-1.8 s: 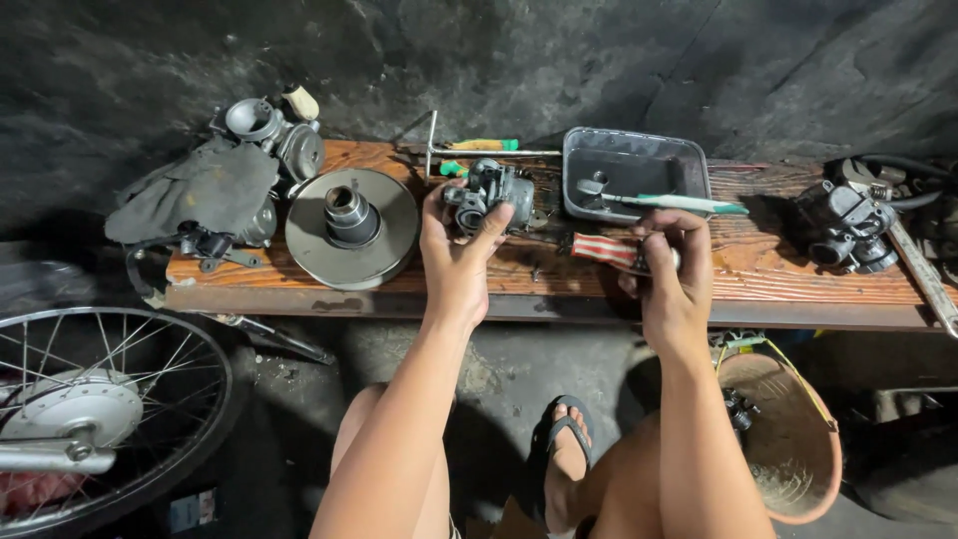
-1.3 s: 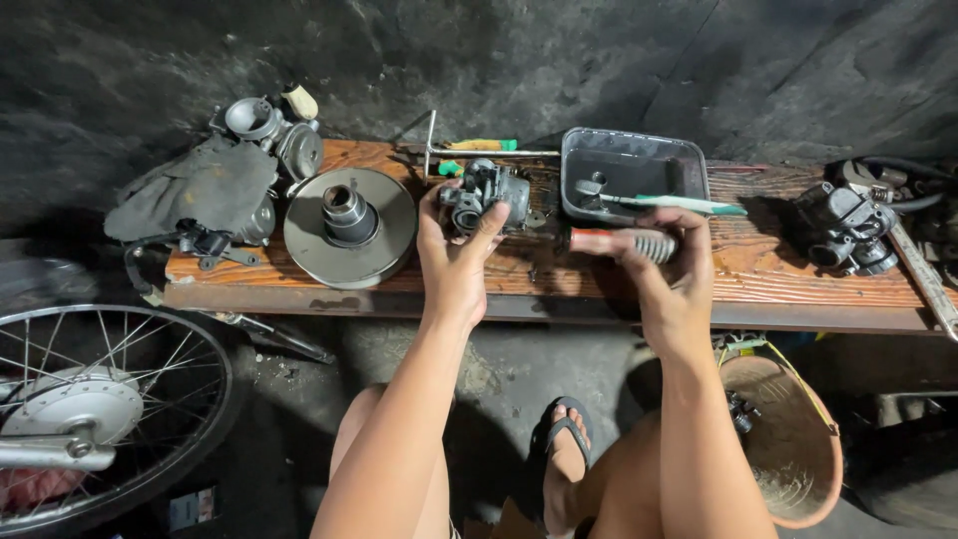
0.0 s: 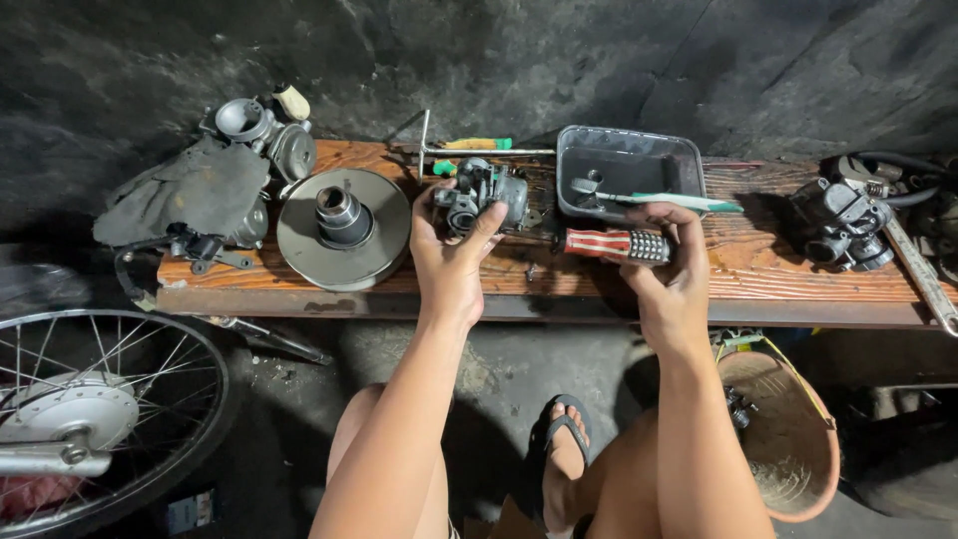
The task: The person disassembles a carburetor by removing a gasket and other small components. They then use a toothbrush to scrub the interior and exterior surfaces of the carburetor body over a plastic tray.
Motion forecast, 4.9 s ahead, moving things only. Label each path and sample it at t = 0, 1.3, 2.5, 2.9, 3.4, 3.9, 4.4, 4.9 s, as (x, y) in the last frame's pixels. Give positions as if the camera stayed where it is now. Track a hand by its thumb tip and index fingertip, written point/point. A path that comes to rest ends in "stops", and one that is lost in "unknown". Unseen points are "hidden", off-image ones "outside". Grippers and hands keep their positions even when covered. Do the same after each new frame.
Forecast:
grey metal carburetor body: (470, 198) (474, 194) (491, 202) (480, 191) (466, 192) (454, 199) stops
stars-and-stripes screwdriver: (602, 244) (657, 257) (666, 246) stops
grey metal float bowl: (512, 199) (516, 196) (529, 208) (536, 211) (536, 213) (531, 218) (521, 213) (526, 207)
orange carburetor float: hidden hidden hidden (518, 198) (506, 197) (494, 199) stops
left hand: (505, 203)/(455, 183) (511, 198)/(457, 179) (532, 225)/(477, 181) (516, 214)/(464, 174) (504, 204)/(445, 175) (493, 217)/(433, 192) stops
right hand: (623, 256)/(655, 210) (662, 268)/(688, 249) (521, 244)/(549, 189) (517, 238)/(549, 183) (518, 236)/(554, 180) (522, 240)/(553, 185) (512, 232)/(545, 191) (514, 234)/(548, 187)

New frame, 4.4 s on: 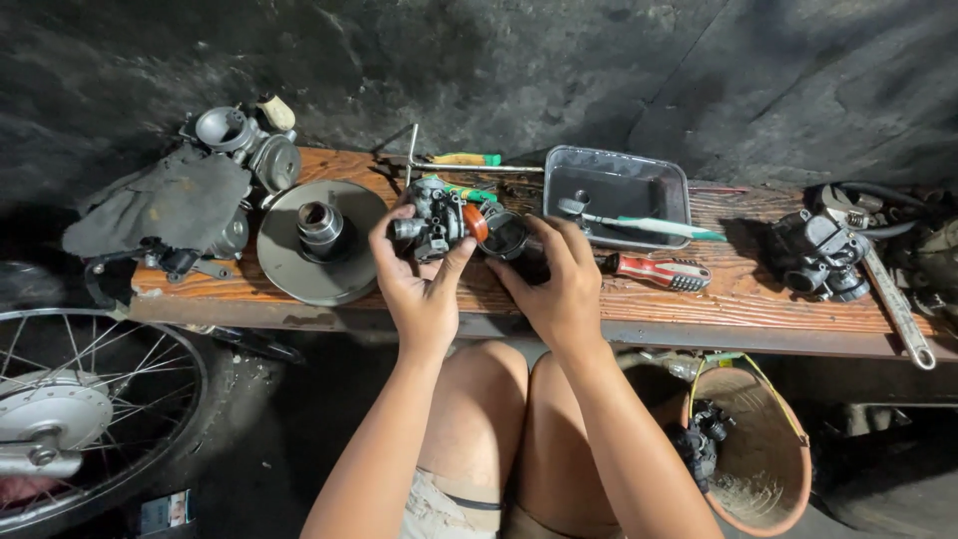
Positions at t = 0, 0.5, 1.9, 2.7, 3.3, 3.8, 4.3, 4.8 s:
grey metal carburetor body: (433, 222) (435, 222) (470, 238) (475, 244) (478, 251) stops
orange carburetor float: (474, 223) (476, 223) (494, 261) (496, 273) (502, 287) stops
left hand: (472, 239)/(412, 211) (473, 239)/(415, 212) (455, 238)/(449, 199) (461, 254)/(465, 209) (474, 266)/(466, 211) (485, 274)/(473, 215) (477, 267)/(468, 209) (476, 268)/(469, 211)
right hand: (496, 255)/(529, 215) (497, 256)/(532, 213) (509, 269)/(507, 253) (519, 259)/(527, 244) (526, 266)/(522, 262) (533, 269)/(531, 264) (524, 272)/(519, 268) (531, 270)/(524, 271)

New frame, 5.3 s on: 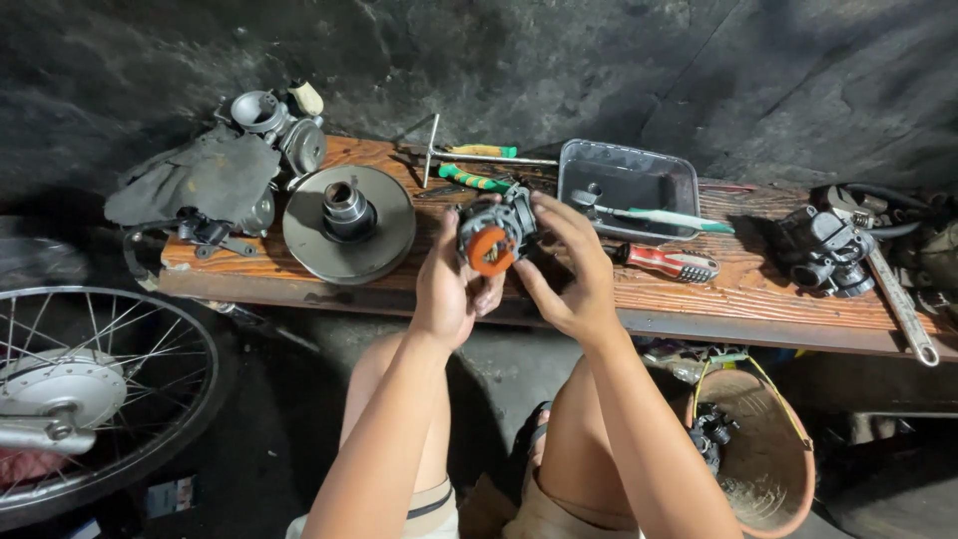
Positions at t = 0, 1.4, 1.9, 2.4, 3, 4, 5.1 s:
grey metal carburetor body: (497, 228) (515, 236) (515, 234) (506, 247) (501, 260) (495, 244) (499, 251)
orange carburetor float: (491, 250) (510, 259) (510, 258) (502, 270) (495, 291) (489, 260) (493, 273)
left hand: (435, 199)/(506, 256) (530, 283)/(495, 215) (534, 280)/(504, 228) (530, 294)/(496, 241) (524, 308)/(491, 259) (516, 273)/(488, 240) (512, 270)/(488, 255)
right hand: (520, 256)/(538, 208) (498, 282)/(532, 209) (515, 272)/(530, 205) (504, 282)/(523, 217) (488, 315)/(526, 231) (509, 271)/(510, 213) (518, 254)/(520, 266)

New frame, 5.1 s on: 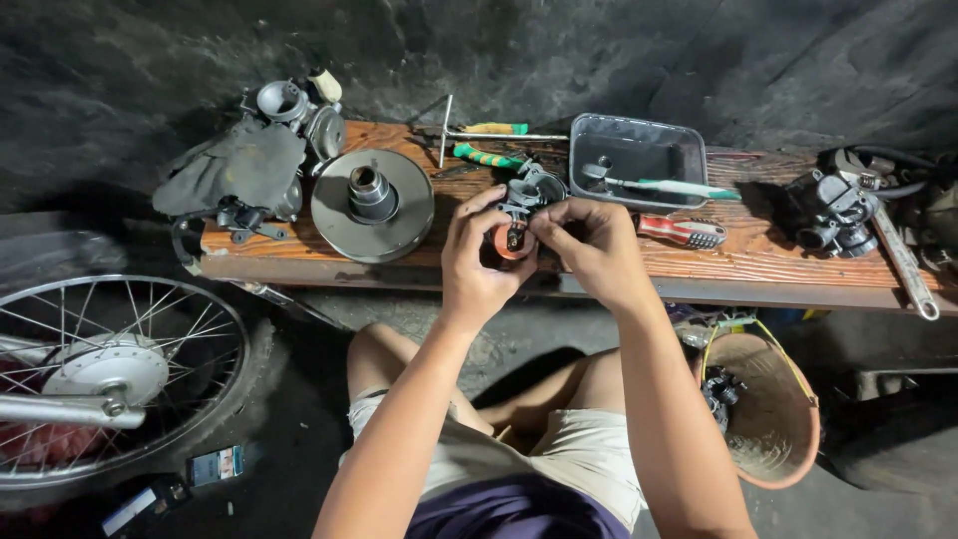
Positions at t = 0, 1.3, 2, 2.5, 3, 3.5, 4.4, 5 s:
grey metal carburetor body: (518, 219) (512, 217) (489, 211) (495, 213) (488, 210) stops
orange carburetor float: (513, 240) (510, 234) (488, 220) (496, 221) (496, 221) (497, 223) (544, 218) (559, 207)
left hand: (530, 237)/(508, 223) (528, 237)/(504, 215) (511, 224)/(474, 205) (516, 228)/(482, 204) (470, 227)/(475, 208) (469, 227)/(472, 210) (511, 236)/(471, 207) (512, 225)/(466, 211)
right hand: (535, 221)/(537, 232) (541, 229)/(545, 219) (542, 246)/(547, 237) (526, 240)/(538, 216) (481, 234)/(523, 212) (478, 237)/(518, 219) (519, 236)/(549, 213) (552, 228)/(567, 201)

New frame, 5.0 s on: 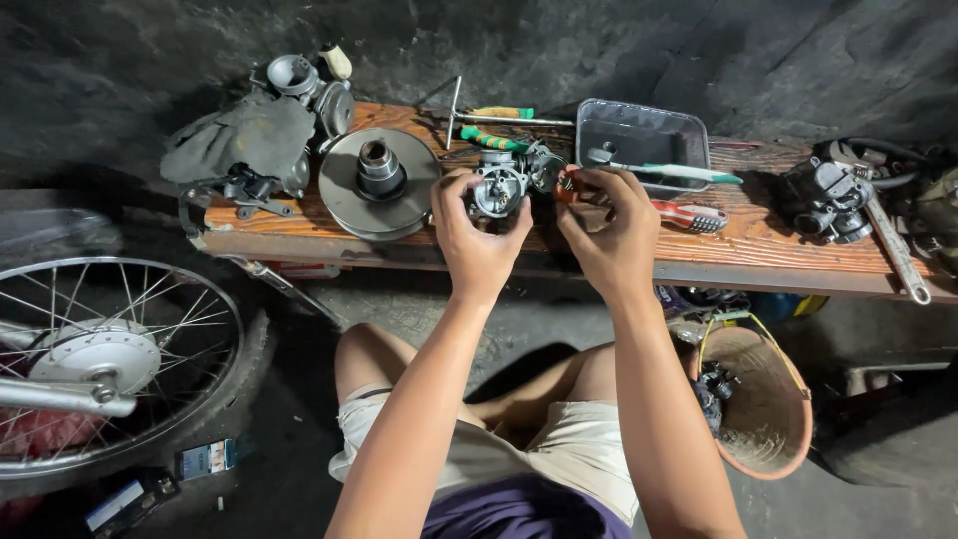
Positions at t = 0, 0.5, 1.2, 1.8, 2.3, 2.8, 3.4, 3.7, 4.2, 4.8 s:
grey metal carburetor body: (497, 187) (498, 188) (496, 183) (498, 183) (500, 184) (504, 185) (516, 175) (543, 158) (544, 152) (521, 180)
grey metal float bowl: (548, 171) (548, 171) (551, 171) (577, 153) (641, 130) (626, 147) stops
orange carburetor float: (569, 184) (568, 202) hidden hidden (575, 207) stops
left hand: (523, 199)/(479, 182) (522, 196)/(479, 181) (523, 194)/(479, 178) (521, 194)/(478, 182) (522, 195)/(480, 180) (524, 203)/(484, 175) (533, 190)/(508, 157) (540, 183)/(558, 151) (550, 177)/(548, 181) (538, 211)/(506, 150)
right hand: (563, 203)/(578, 176) (567, 220)/(577, 191) (551, 207)/(556, 193) (599, 152)/(595, 153) (660, 128)/(661, 127) (610, 186)/(604, 175) (624, 191)/(617, 185) (630, 188)/(621, 183) (628, 188)/(622, 183) (607, 193)/(604, 196)

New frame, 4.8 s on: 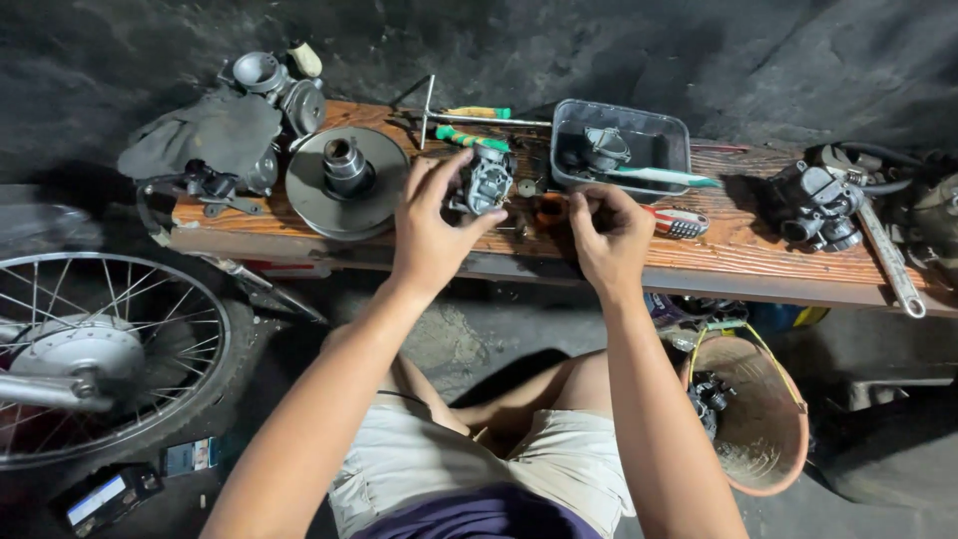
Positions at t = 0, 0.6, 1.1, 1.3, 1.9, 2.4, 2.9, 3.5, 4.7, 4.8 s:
grey metal carburetor body: (485, 181) (477, 199) (482, 202) (489, 205) (472, 206) (464, 203) (462, 197) stops
left hand: (504, 213)/(467, 150) (503, 228)/(468, 163) (500, 229)/(477, 190) (502, 239)/(482, 198) (484, 235)/(475, 199) (486, 230)/(469, 194) (488, 223)/(463, 190) stops
right hand: (578, 195)/(575, 198) (573, 200)/(567, 203) (573, 200)/(568, 205) (568, 201)/(563, 206) (515, 227)/(520, 221) (512, 226)/(515, 216) (502, 209)/(503, 209) (502, 216)/(504, 205) (504, 214)/(505, 195) (506, 208)/(504, 204)

